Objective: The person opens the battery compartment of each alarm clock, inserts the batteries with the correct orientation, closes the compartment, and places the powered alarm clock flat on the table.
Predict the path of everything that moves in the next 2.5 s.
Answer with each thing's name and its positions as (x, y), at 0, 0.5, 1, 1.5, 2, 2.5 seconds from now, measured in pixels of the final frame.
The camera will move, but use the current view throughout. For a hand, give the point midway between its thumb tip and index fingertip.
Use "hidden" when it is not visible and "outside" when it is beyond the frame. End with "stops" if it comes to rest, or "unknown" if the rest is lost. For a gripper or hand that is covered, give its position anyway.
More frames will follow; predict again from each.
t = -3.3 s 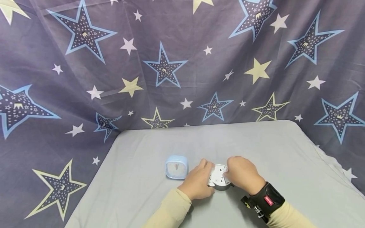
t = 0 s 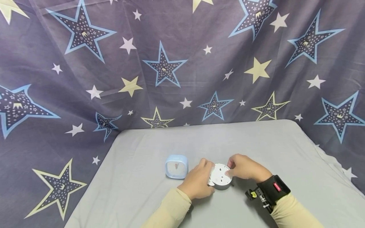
left hand: (208, 176) (208, 177) (207, 176) (206, 178) (213, 168) (217, 157)
right hand: (223, 171) (223, 172) (224, 172) (224, 170) (227, 160) (229, 159)

